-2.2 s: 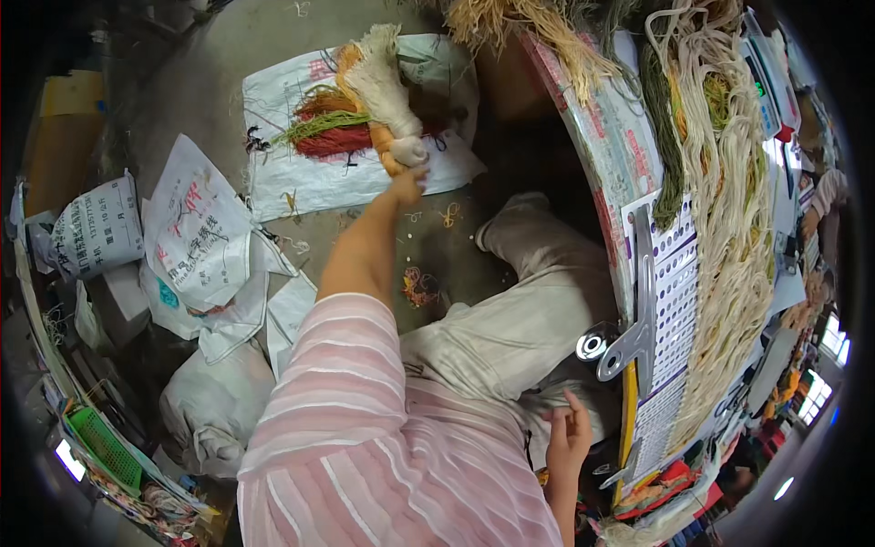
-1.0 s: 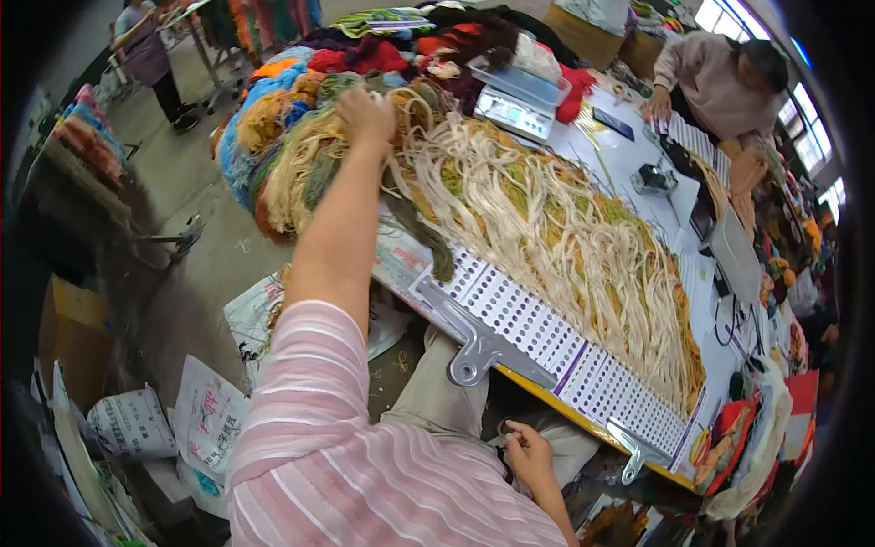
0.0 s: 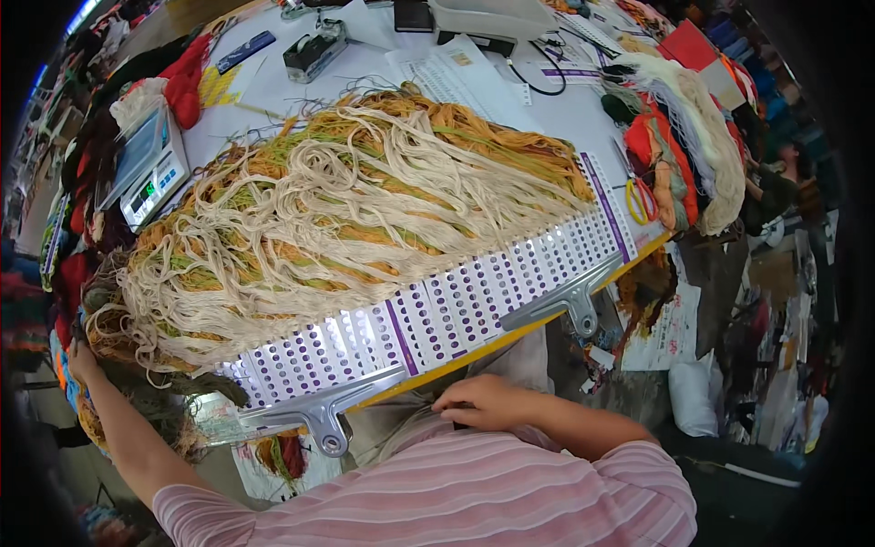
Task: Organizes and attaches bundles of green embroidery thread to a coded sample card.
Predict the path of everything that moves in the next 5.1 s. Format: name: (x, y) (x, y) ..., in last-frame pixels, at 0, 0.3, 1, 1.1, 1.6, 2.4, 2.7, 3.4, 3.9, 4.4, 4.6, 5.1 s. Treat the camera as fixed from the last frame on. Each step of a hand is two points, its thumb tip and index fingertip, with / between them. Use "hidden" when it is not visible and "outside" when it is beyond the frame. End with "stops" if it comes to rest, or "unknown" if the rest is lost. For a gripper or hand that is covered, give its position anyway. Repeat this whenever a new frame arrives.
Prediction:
olive green thread skein: (157, 379) (139, 388) (221, 531) outside (389, 439) (404, 391) (411, 403) (367, 377) (358, 388) (296, 444) (301, 444) outside
left hand: (73, 342)/(70, 344) (76, 403)/(61, 403) unknown
right hand: (448, 415)/(439, 406) (445, 404)/(435, 394) (404, 454)/(373, 428) (386, 492)/(343, 455) (414, 446)/(383, 438) (426, 402)/(413, 397) (420, 404)/(414, 400) (402, 405)/(395, 397) (377, 379)/(355, 371) (313, 347)/(298, 344) (268, 413)/(248, 404) (210, 510)/(174, 484)

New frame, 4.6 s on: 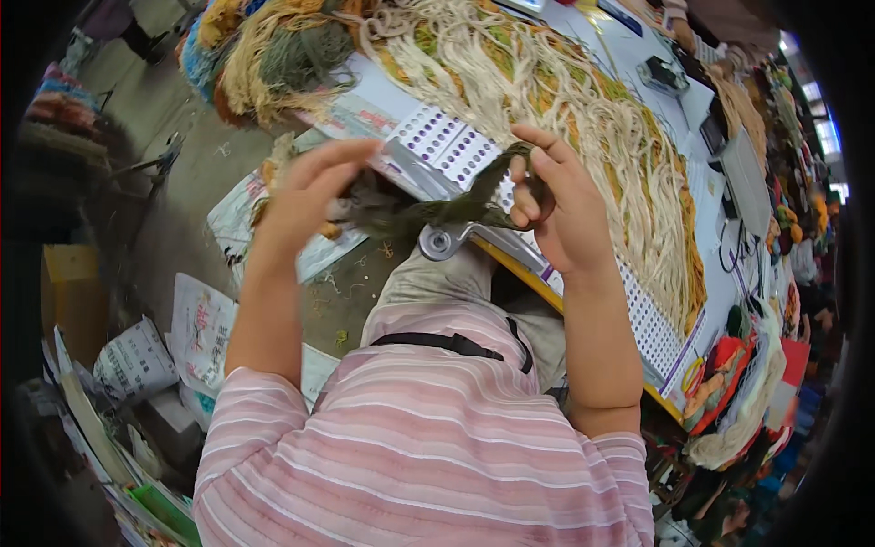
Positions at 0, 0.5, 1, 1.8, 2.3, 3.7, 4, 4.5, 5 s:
olive green thread skein: (458, 205) (332, 81) (184, 105) (385, 199) (365, 174) (219, 124) (320, 103) (372, 120) (363, 128)
olive green thread strand: hidden hidden hidden hidden hidden (679, 300) (579, 212) (535, 187) (534, 188)
right hand: (538, 153)/(516, 133) (401, 106)/(406, 55) (382, 222)/(369, 174) (416, 184)/(410, 181) (429, 178)/(420, 177) (760, 278)/(764, 247) (446, 115)/(445, 118) (432, 115)/(436, 116) (436, 116)/(438, 117)

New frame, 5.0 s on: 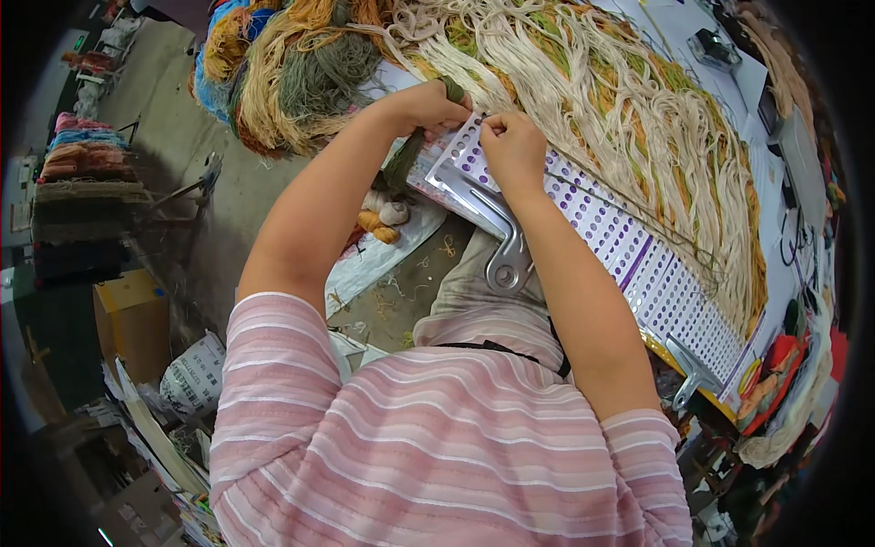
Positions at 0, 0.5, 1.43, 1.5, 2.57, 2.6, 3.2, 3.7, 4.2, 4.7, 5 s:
olive green thread skein: (410, 148) (403, 147) (406, 133) (376, 123) (424, 278) (427, 278) (471, 313) (485, 318) (484, 312) (483, 307) (438, 292)
large silver bulldog clip: (506, 239) (506, 239) (506, 239) (506, 239) (504, 230) (502, 237) (632, 396) hidden hidden hidden hidden
large silver bulldog clip: (692, 372) (692, 372) (692, 372) (692, 372) (692, 372) (692, 372) (692, 372) (692, 372) (690, 377) (669, 409) hidden
olive green thread strand: (602, 201) (596, 201) (579, 176) (468, 115) hidden hidden hidden hidden hidden hidden hidden
left hand: (469, 120)/(465, 120) (459, 103)/(452, 107) (455, 94)/(468, 81) (410, 59)/(419, 51) (449, 266)/(463, 254) (449, 269)/(462, 256) (478, 287)/(485, 306) (491, 298)/(495, 313) unknown
right hand: (488, 126)/(491, 126) (494, 137)/(497, 127) (500, 132)/(500, 121) (502, 137)/(496, 121) (494, 282)/(480, 287) (492, 288)/(479, 294) (645, 384)/(633, 375) (689, 350)/(691, 337) (665, 389)/(661, 377) (659, 405)/(654, 397) (701, 338)/(700, 319)

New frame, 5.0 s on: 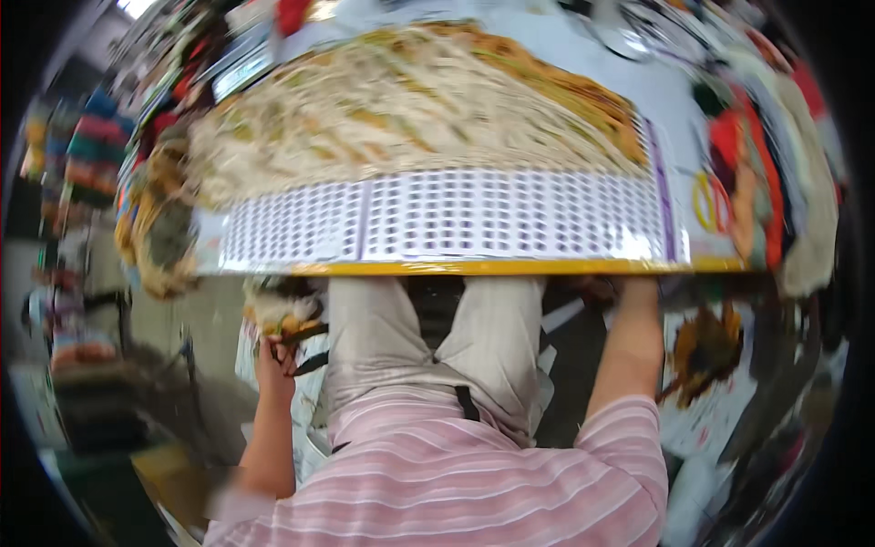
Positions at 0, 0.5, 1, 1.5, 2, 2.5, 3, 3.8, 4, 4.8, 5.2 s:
olive green thread skein: (301, 345) (250, 339) (216, 321) (213, 310) (199, 302) (154, 313) (209, 235) (210, 249) (204, 242) (166, 228) (147, 230)
olive green thread strand: hidden hidden hidden hidden (290, 259) (621, 166) (372, 150) (369, 178) (366, 179) (235, 207) hidden
left hand: (263, 337)/(275, 341) (221, 308)/(246, 282) (197, 300)/(225, 268) (195, 289)/(226, 260) (204, 302)/(218, 312) (109, 302)/(117, 274) (239, 215)/(247, 211) (196, 203)/(198, 211) (202, 204)/(205, 198) (130, 174)/(147, 171) (121, 195)/(178, 173)
right hand: (625, 218)/(612, 203) (508, 285)/(500, 293) (217, 304)/(220, 304) (224, 299)/(227, 297) (224, 262)/(228, 271) outside (252, 204)/(259, 204) (260, 211)/(264, 205) (251, 208)/(255, 208) (255, 206)/(249, 194) (166, 220)/(173, 211)

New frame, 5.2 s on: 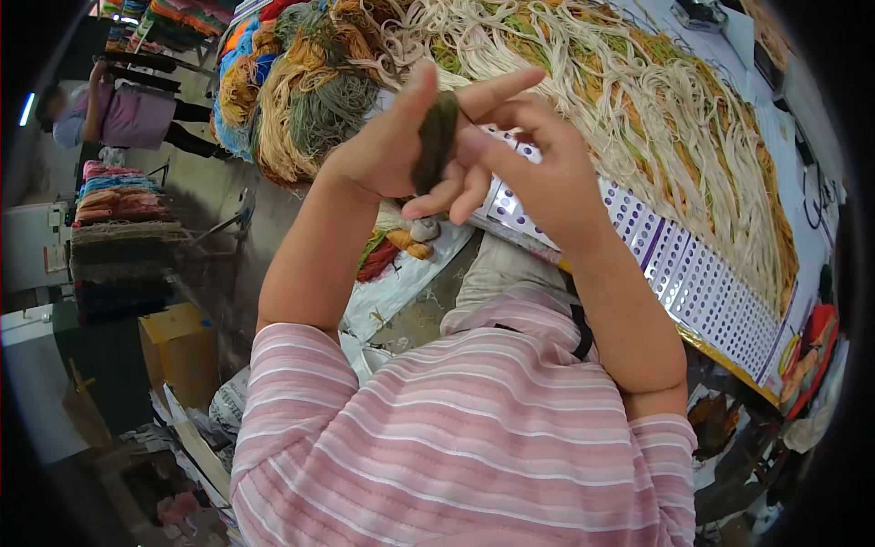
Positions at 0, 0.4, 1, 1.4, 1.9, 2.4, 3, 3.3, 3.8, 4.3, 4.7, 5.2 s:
olive green thread skein: (436, 139) (448, 167) (425, 167) (412, 168) (411, 167) (415, 173) (422, 160) (427, 162) (359, 218) (390, 156) (413, 143) (425, 168)
olive green thread strand: hidden hidden hidden hidden hidden hidden (505, 176) (512, 159) (697, 319) (643, 161) (623, 173) (506, 146)
left hand: (410, 45)/(536, 85) (462, 114)/(493, 77) (460, 149)/(505, 131) (457, 168)/(504, 132) (478, 184)/(504, 119) (483, 202)/(509, 124) (486, 187)/(519, 117) (459, 192)/(515, 120) (222, 181)/(227, 156) (473, 134)/(481, 129) (501, 141)/(503, 150) (443, 101)/(448, 109)
right hand: (476, 140)/(476, 125) (485, 152)/(485, 144) (492, 171)/(476, 170) (508, 176)/(486, 176) (508, 188)/(492, 194) (515, 192)/(505, 192) (519, 187)/(511, 186) (543, 171)/(530, 170) (833, 317)/(831, 322) (561, 139)/(560, 140) (515, 148)/(516, 149) (534, 159)/(535, 156)

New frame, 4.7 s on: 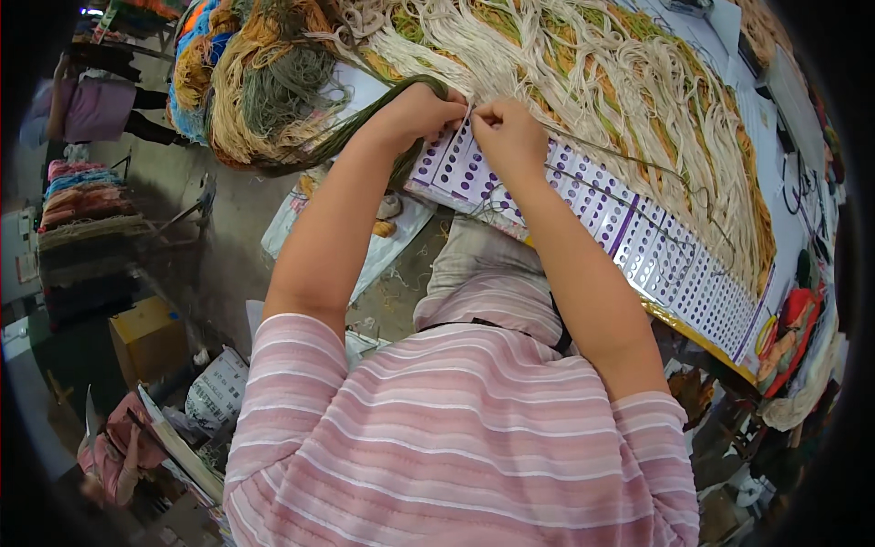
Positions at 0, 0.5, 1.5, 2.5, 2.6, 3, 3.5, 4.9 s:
olive green thread skein: (369, 116) (381, 142) (349, 90) (449, 166) (448, 157) (323, 172) (326, 160) (435, 149)
olive green thread strand: (595, 146) (469, 117) (433, 87) (427, 85) stops
olive green thread strand: hidden hidden hidden hidden hidden (587, 219) (619, 188) (506, 114)
left hand: (464, 112)/(466, 121) (402, 70)/(407, 79) outside (473, 94)/(527, 111) (484, 111)/(523, 117) (177, 165)/(184, 155) (350, 77)/(374, 68) (494, 122)/(510, 115)
right hand: (479, 119)/(479, 121) (500, 130)/(501, 127) (496, 120)/(498, 103) (534, 141)/(520, 147) (532, 146)/(519, 150) (795, 267)/(792, 259) (681, 153)/(669, 145) (518, 120)/(524, 114)

